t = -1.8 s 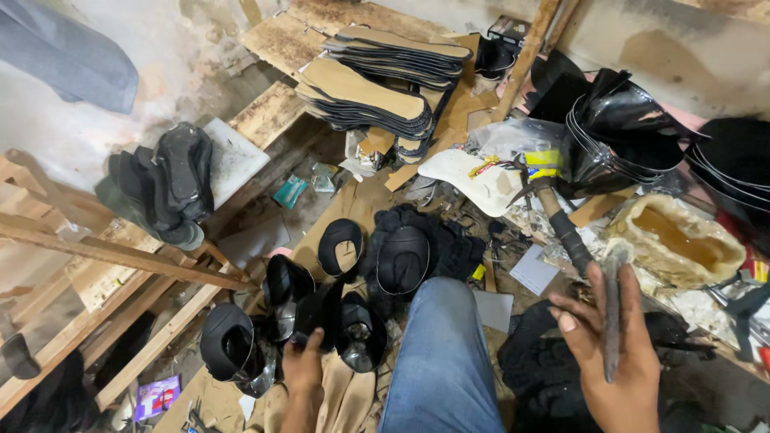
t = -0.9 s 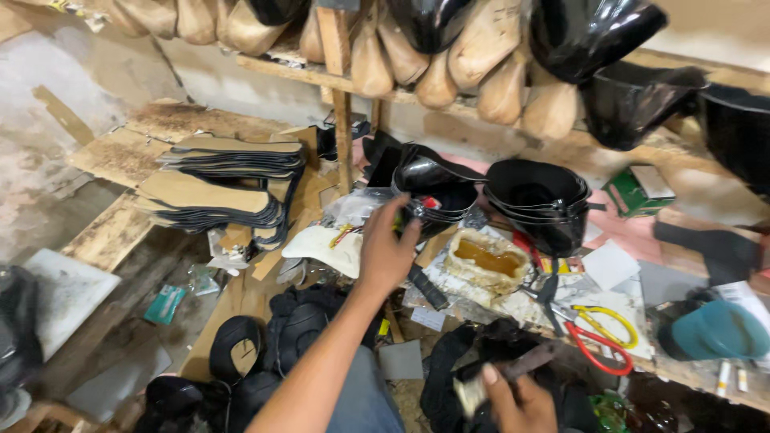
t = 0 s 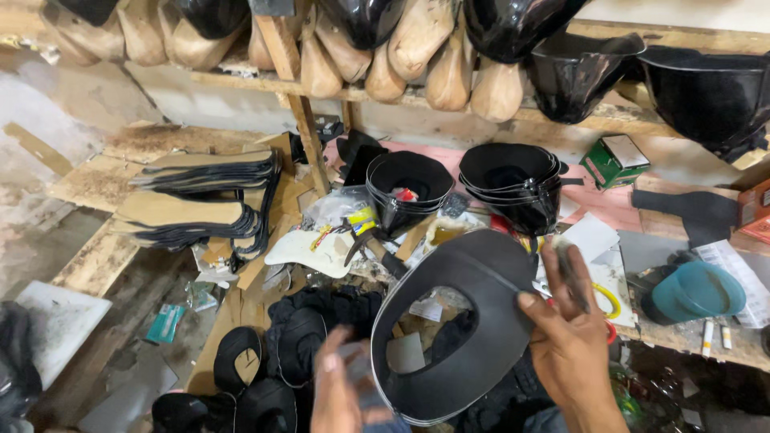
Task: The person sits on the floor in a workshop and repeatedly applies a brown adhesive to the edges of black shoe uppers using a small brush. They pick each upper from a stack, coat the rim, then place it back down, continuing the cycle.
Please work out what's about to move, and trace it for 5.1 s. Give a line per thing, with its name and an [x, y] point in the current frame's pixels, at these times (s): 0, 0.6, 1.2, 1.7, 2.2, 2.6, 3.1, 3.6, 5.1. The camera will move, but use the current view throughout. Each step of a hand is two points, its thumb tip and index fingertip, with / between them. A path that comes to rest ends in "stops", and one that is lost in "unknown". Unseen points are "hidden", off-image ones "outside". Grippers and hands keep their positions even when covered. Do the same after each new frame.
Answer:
small glue brush: [570, 277] [485, 234] [519, 245] [531, 269] [507, 323] [509, 325] [511, 322] [513, 333] [494, 319]
black shoe upper: [457, 325] [311, 373] [353, 347] [399, 299] [438, 335] [421, 341] [416, 342] [413, 341] [402, 342]
left hand: [368, 358]/[368, 346] [361, 375]/[350, 362] [385, 340]/[373, 305] [418, 321]/[410, 283] [413, 322]/[415, 290] [405, 315]/[402, 290] [408, 311]/[394, 279] [415, 324]/[406, 284] [406, 308]/[385, 274]
right hand: [526, 298]/[565, 244] [468, 239]/[472, 227] [494, 258]/[505, 261] [519, 274]/[507, 284] [485, 321]/[483, 298] [482, 320]/[483, 300] [486, 325]/[483, 311] [475, 328]/[481, 309] [475, 331]/[485, 324]

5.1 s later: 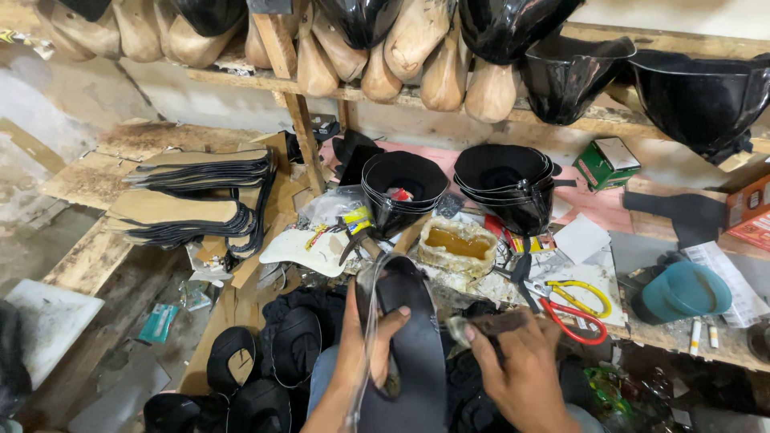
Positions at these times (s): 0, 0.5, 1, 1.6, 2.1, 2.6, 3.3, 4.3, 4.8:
small glue brush: [493, 325] [511, 304] [544, 294] [560, 313] [501, 323] [456, 338] [558, 313] [517, 286] [480, 223]
black shoe upper: [401, 346] [409, 344] [451, 354] [397, 342] [392, 352] [384, 360] [386, 360] [353, 347] [356, 348]
left hand: [405, 314]/[384, 279] [391, 304]/[396, 281] [390, 321]/[402, 295] [400, 327]/[413, 293] [419, 354]/[431, 319] [418, 356]/[433, 330] [398, 340]/[406, 316] [376, 325]/[372, 328] [373, 352]/[371, 360]
right hand: [474, 336]/[484, 330] [470, 331]/[498, 278] [518, 301]/[532, 265] [523, 318]/[537, 272] [462, 356]/[474, 278] [446, 365]/[460, 287] [520, 316]/[537, 266] [503, 291]/[504, 264] [470, 234]/[477, 228]

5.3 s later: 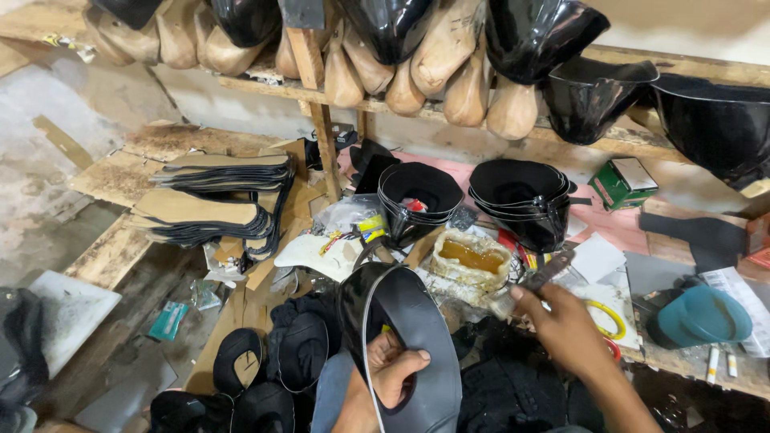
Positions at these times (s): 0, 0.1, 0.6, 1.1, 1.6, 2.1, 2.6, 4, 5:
small glue brush: [533, 280] [537, 294] [506, 338] [526, 355] [508, 337] [537, 362] [540, 334] [524, 330] [513, 321]
black shoe upper: [399, 349] [401, 348] [405, 352] [377, 351] [400, 352] [353, 357] [375, 370] [345, 369] [365, 357]
left hand: [423, 353]/[418, 346] [423, 350]/[421, 339] [429, 368]/[427, 353] [409, 335]/[409, 326] [428, 354]/[419, 347] [373, 320]/[372, 312] [434, 372]/[438, 379] [398, 337]/[374, 382] [411, 348]/[399, 366]
right hand: [518, 295]/[528, 308] [518, 299]/[503, 292] [481, 344]/[473, 315] [497, 370]/[487, 356] [489, 351]/[478, 330] [509, 361]/[494, 336] [512, 343]/[495, 328] [502, 342]/[486, 336] [496, 325]/[484, 327]

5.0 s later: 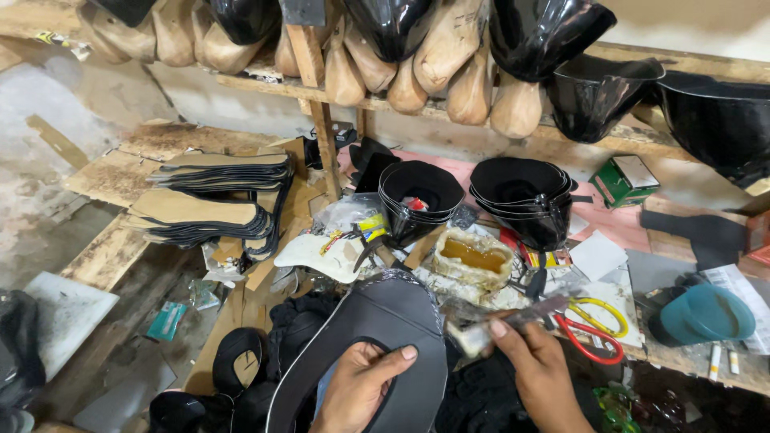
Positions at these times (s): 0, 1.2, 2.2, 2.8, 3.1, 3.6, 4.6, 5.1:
small glue brush: [515, 321] [508, 259] [524, 343] [522, 342] [463, 416] [490, 361] [501, 347] [530, 386]
black shoe upper: [367, 358] [373, 367] [405, 340] [398, 343] [364, 336] [391, 320] [158, 409] [259, 395]
left hand: [413, 349]/[401, 367] [409, 378]/[389, 384] [426, 325]/[407, 346] [429, 336]/[404, 354] [404, 319]/[392, 338] [392, 301]/[371, 292] [182, 402]/[139, 406] [270, 316]/[240, 309]
right hand: [498, 325]/[486, 327] [494, 267]/[495, 258] [503, 354]/[490, 341] [499, 357]/[490, 346] [454, 410]/[445, 383] [438, 398]/[509, 324] [486, 363]/[502, 311] [518, 412]/[537, 375]

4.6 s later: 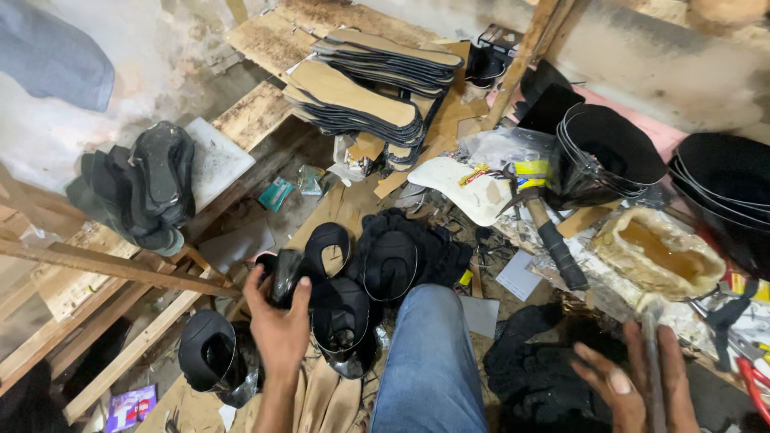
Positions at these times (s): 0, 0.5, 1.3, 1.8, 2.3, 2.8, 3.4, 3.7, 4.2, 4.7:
small glue brush: [653, 367] [632, 404] [602, 394] outside outside [707, 281] outside outside [732, 382] [691, 390]
black shoe upper: [284, 279] [355, 295] [417, 271] stops
black shoe upper: [609, 149] [609, 149] [609, 149] [654, 107] [651, 361] [467, 334] [357, 294] [455, 308] [562, 326] [558, 340]
left hand: [302, 281]/[267, 269] [379, 228]/[352, 211] [544, 202]/[548, 187] [664, 80]/[661, 76] [587, 391]/[608, 384] [456, 320]/[454, 304] [410, 312]/[404, 290] [467, 312]/[463, 281] [585, 348]/[596, 302] [552, 320]/[562, 290]
right hand: [626, 376]/[671, 329] [607, 422]/[644, 396] [586, 382]/[596, 356] [634, 414]/[659, 387] [732, 387]/outside [685, 300]/[699, 268] outside/[769, 235] [744, 295]/[747, 290] [681, 375]/[696, 334] [658, 399]/[658, 362]

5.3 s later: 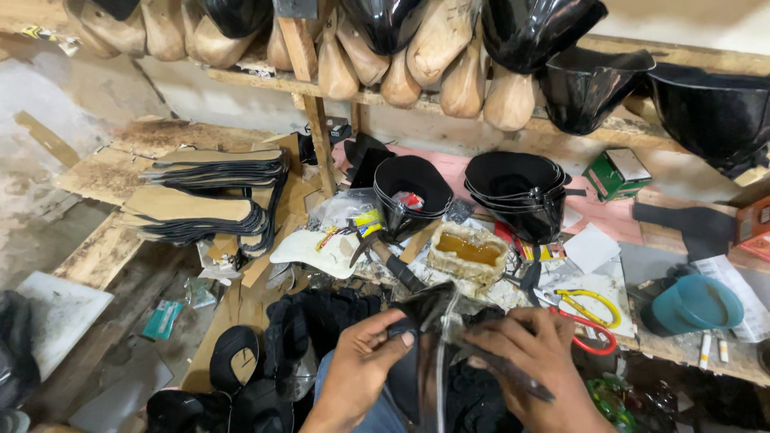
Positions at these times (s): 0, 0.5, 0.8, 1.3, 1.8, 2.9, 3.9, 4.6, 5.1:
small glue brush: [499, 364] [506, 348] [495, 361] [499, 340] [503, 346] [494, 305] [499, 311] [521, 320] [498, 345]
black shoe upper: [421, 355] [419, 358] [406, 356] [389, 357] [391, 362] [387, 359] [402, 361] [360, 369] [341, 370]
left hand: [409, 341]/[413, 317] [406, 339]/[410, 302] [400, 326]/[401, 305] [423, 340]/[398, 304] [416, 350]/[400, 305] [400, 355]/[403, 344] [426, 360]/[431, 353] [410, 360]/[387, 387] [388, 341]/[402, 352]
right hand: [484, 366]/[469, 332] [483, 353]/[486, 333] [478, 370]/[475, 347] [460, 361]/[480, 310] [477, 346]/[472, 324] [474, 322]/[481, 286] [485, 324]/[471, 315] [492, 329]/[480, 318] [478, 362]/[478, 352]

